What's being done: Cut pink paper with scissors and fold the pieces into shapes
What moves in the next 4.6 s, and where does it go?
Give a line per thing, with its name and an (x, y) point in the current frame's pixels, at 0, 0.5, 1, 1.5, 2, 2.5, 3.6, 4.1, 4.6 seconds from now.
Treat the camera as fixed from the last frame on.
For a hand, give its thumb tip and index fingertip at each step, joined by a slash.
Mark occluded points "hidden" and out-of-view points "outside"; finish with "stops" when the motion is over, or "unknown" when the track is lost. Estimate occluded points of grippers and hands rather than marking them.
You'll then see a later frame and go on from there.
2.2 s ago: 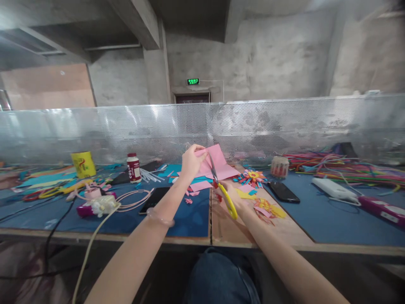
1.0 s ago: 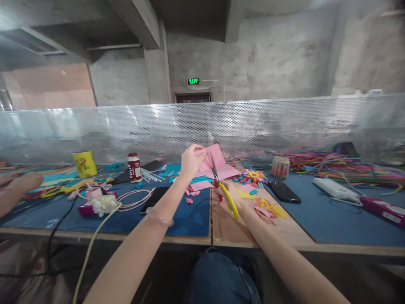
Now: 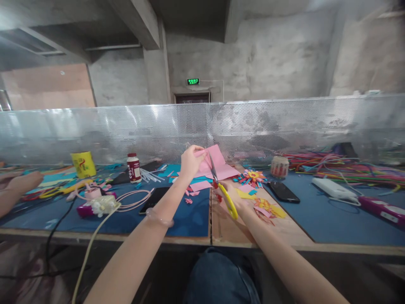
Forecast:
left hand: (206, 154)/(204, 151) (206, 154)/(204, 151) (206, 154)/(204, 151) (206, 154)/(204, 151) (206, 153)/(205, 151) (207, 154)/(205, 151) (209, 159)/(212, 147) stops

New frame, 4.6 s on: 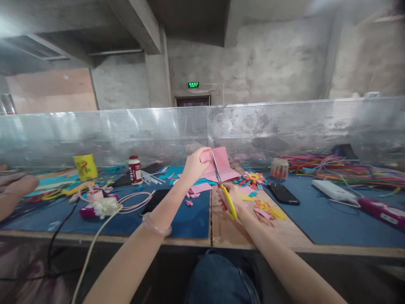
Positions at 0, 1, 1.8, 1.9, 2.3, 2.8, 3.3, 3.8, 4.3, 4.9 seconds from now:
scissors with yellow and red handles: (221, 186) (222, 185) hidden hidden hidden (224, 183) (219, 191) (216, 197) stops
pink paper piece: (210, 160) (210, 160) (212, 159) (212, 159) (212, 160) (212, 162) (203, 169) (203, 175) (208, 183) (209, 180)
pink paper square: hidden hidden hidden hidden hidden (226, 169) (206, 202) stops
left hand: (209, 161)/(212, 149) (211, 160)/(209, 145) (212, 156)/(213, 159) (212, 155)/(213, 159) (212, 155)/(212, 161) (212, 156)/(213, 164) (205, 168)/(206, 173) (204, 171)/(204, 169) (208, 180)/(209, 185) (207, 180)/(208, 180)

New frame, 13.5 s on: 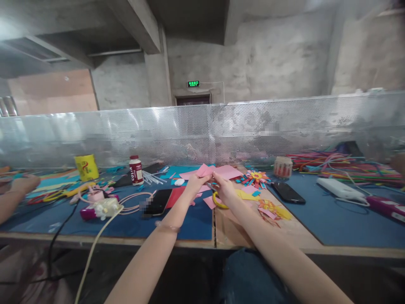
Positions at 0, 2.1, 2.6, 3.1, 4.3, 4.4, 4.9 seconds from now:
scissors with yellow and red handles: (220, 199) (220, 199) (220, 199) (219, 198) (213, 180) stops
pink paper piece: (204, 171) (209, 176) (212, 174) (211, 183) (214, 180) stops
right hand: (214, 174)/(212, 175) (207, 185)/(208, 189) (209, 184)/(208, 187) (224, 193)/(226, 191) (227, 174)/(225, 175) stops

